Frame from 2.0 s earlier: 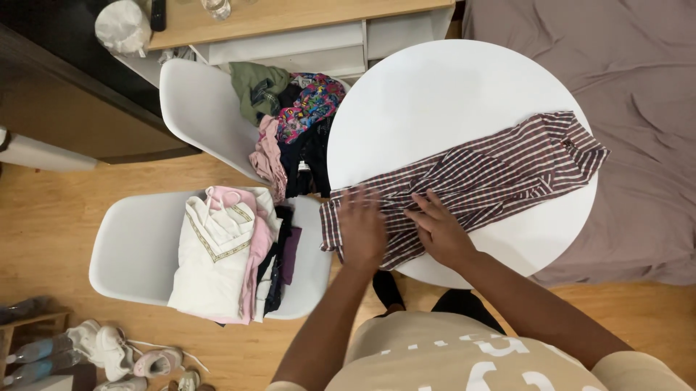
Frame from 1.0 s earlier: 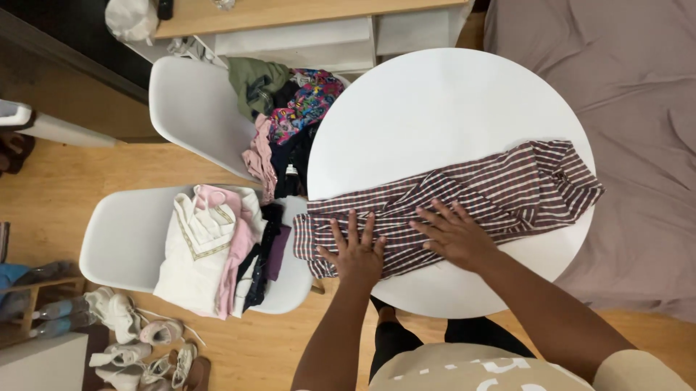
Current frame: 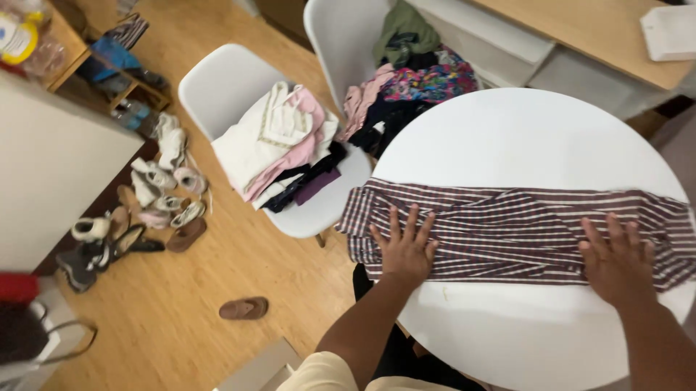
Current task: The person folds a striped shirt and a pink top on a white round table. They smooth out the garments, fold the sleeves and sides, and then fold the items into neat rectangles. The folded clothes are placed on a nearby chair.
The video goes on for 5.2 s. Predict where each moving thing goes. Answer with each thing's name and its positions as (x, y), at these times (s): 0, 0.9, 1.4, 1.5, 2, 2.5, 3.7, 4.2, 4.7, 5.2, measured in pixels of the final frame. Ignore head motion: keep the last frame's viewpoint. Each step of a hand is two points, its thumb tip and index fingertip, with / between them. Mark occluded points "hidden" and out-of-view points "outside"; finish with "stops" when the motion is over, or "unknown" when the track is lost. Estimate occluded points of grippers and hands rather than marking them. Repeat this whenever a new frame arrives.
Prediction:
maroon striped shirt: (517, 235) (508, 217) (503, 216) (502, 216) (510, 218) (507, 223) (527, 268) (528, 266) (534, 264) (546, 268)
left hand: (436, 241)/(432, 214) (421, 223)/(417, 199) (372, 194)/(350, 195) (369, 194)/(353, 194) (368, 206)/(370, 205) (362, 212)/(367, 210) (469, 228)/(475, 214) (456, 248)/(463, 228) (456, 249)/(459, 230) (457, 259)/(465, 236)
right hand: (581, 245)/(584, 218) (456, 224)/(452, 204) (457, 223)/(454, 201) (458, 222)/(455, 201) (459, 225)/(456, 202) (453, 230)/(452, 206) (492, 248)/(491, 220) (578, 269)/(568, 253) (558, 277)/(599, 249) (598, 274)/(646, 255)

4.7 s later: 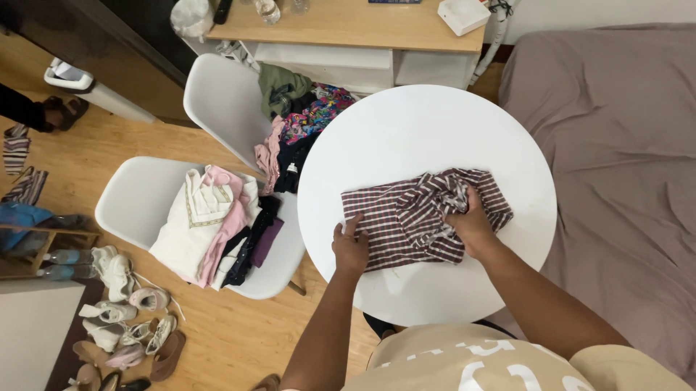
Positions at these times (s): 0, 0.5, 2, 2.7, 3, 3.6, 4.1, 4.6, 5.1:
maroon striped shirt: (424, 217) (432, 216) (427, 199) (422, 199) (424, 207) (375, 241) (316, 265) (280, 268) (250, 269)
left hand: (363, 233)/(361, 217) (368, 240)/(367, 219) (394, 211)/(382, 191) (369, 213)/(341, 210) (368, 225)/(365, 230) (326, 234)/(326, 238) (284, 258)/(315, 242) (257, 271)/(298, 253) (202, 312)/(241, 285)
right hand: (444, 219)/(464, 184) (469, 202)/(487, 173) (443, 193)/(444, 169) (441, 191)/(440, 168) (441, 193)/(439, 170) (341, 227)/(347, 211) (295, 279)/(288, 245) (234, 297)/(238, 252) (242, 261)/(243, 231)

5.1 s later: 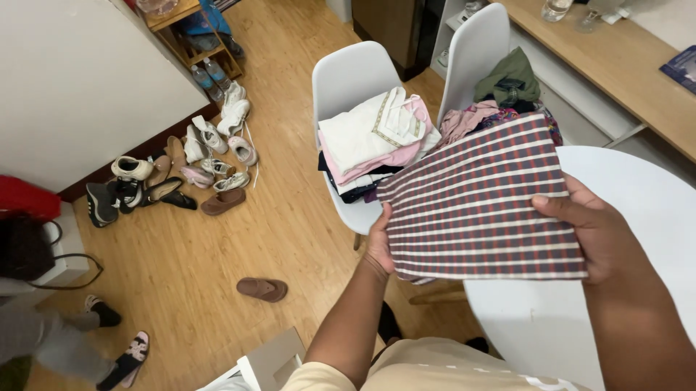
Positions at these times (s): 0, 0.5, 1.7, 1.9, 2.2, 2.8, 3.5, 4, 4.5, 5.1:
maroon striped shirt: (478, 206) (393, 217) (361, 193) (364, 180) (365, 165) (361, 133) (365, 139) (369, 134) (368, 137) (378, 138)
left hand: (388, 202)/(412, 206) (315, 202)/(339, 205) (284, 177)/(312, 181) (294, 160)/(316, 167) (304, 138)/(315, 148) (306, 118)/(310, 123) (353, 134)/(345, 108) (363, 130)/(350, 103) (363, 135)/(353, 104) (378, 140)/(372, 107)
right hand: (539, 201)/(529, 175) (445, 203)/(441, 198) (405, 164)/(404, 161) (408, 149)/(407, 145) (407, 132)/(407, 128) (400, 93)/(404, 82) (349, 125)/(357, 107) (352, 112)/(368, 99) (355, 115)/(369, 101) (370, 123)/(387, 109)

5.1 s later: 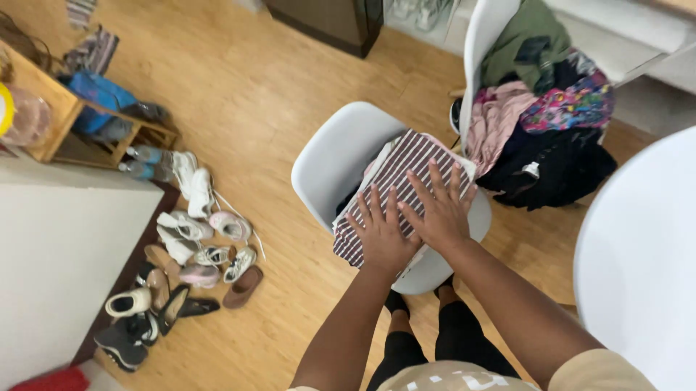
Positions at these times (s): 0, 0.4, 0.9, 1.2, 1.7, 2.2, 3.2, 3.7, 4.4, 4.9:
pink sequined top: (495, 122) (495, 122) (495, 122) (495, 122) (495, 122) (495, 115) (514, 101) (521, 155) (668, 237) outside
left hand: (423, 230)/(390, 188) (485, 221)/(461, 173) (509, 207)/(505, 153) (501, 182)/(496, 138) (487, 169)/(489, 141) (482, 165)/(486, 139) (509, 111)/(510, 79) (568, 157)/(554, 131) (627, 191)/(634, 185) outside
right hand: (399, 208)/(409, 175) (478, 205)/(502, 166) (528, 185)/(551, 151) (526, 176)/(540, 151) (504, 163)/(502, 154) (480, 160)/(491, 142) (557, 111)/(546, 89) (555, 161)/(547, 133) outside outside

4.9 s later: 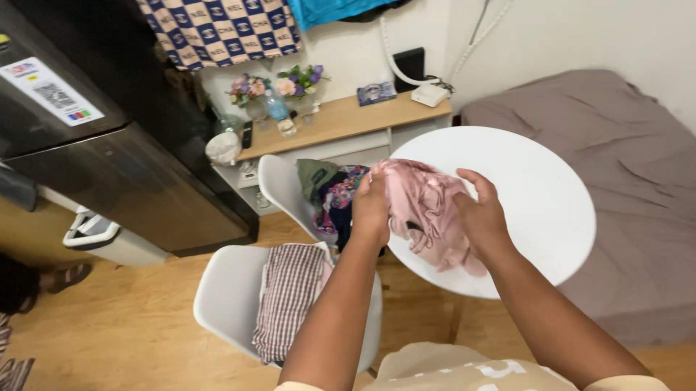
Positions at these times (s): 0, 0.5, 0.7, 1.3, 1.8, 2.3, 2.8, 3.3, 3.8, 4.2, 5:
pink sequined top: (430, 212) (521, 207) (528, 220) (578, 236) (565, 223) (545, 226) (538, 211) (532, 208) (523, 233) (515, 226) (530, 225)
left hand: (377, 171)/(388, 171) (497, 149)/(514, 144) (475, 149)/(485, 149) (497, 211)/(491, 209) (472, 184)/(486, 185) (476, 202)/(464, 180) (468, 184)/(417, 160) (431, 180)/(421, 174) (526, 190)/(530, 193) (503, 178)/(500, 180) (536, 195)/(540, 178)
right hand: (456, 193)/(457, 175) (515, 242)/(514, 224) (582, 215)/(578, 213) outside/(693, 184) (684, 183)/(684, 169) (634, 186)/(622, 169) (632, 170)/(620, 151) (662, 165)/(668, 141) (535, 196)/(518, 178) (558, 178)/(549, 165) (548, 182)/(540, 183)

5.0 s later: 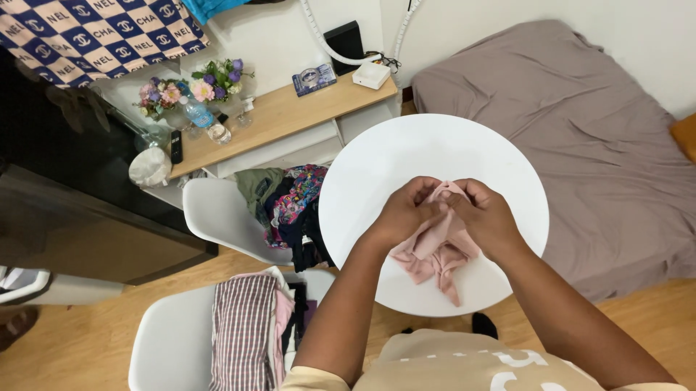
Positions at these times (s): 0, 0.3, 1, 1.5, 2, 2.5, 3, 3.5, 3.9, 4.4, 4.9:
pink sequined top: (437, 241) (442, 242) (466, 227) (465, 219) (467, 213) (469, 222) (439, 145) (434, 193) (434, 206) stops
left hand: (441, 208)/(444, 189) (435, 189)/(440, 181) (449, 192)/(452, 182) (410, 196)/(413, 184) (402, 207)/(402, 196) (368, 244)/(374, 254) (331, 139)/(315, 119) (367, 282)/(367, 262) (386, 307)/(383, 278) (393, 294)/(383, 276) (422, 297)/(408, 272)
right hand: (450, 195)/(444, 194) (450, 191)/(447, 178) (500, 166)/(490, 161) (525, 154)/(518, 149) (560, 137)/(553, 133) (593, 134)/(584, 127) (646, 48)/(638, 36) (574, 184)/(572, 177) (587, 225)/(582, 219) (579, 218)/(567, 208) (517, 251)/(497, 239)

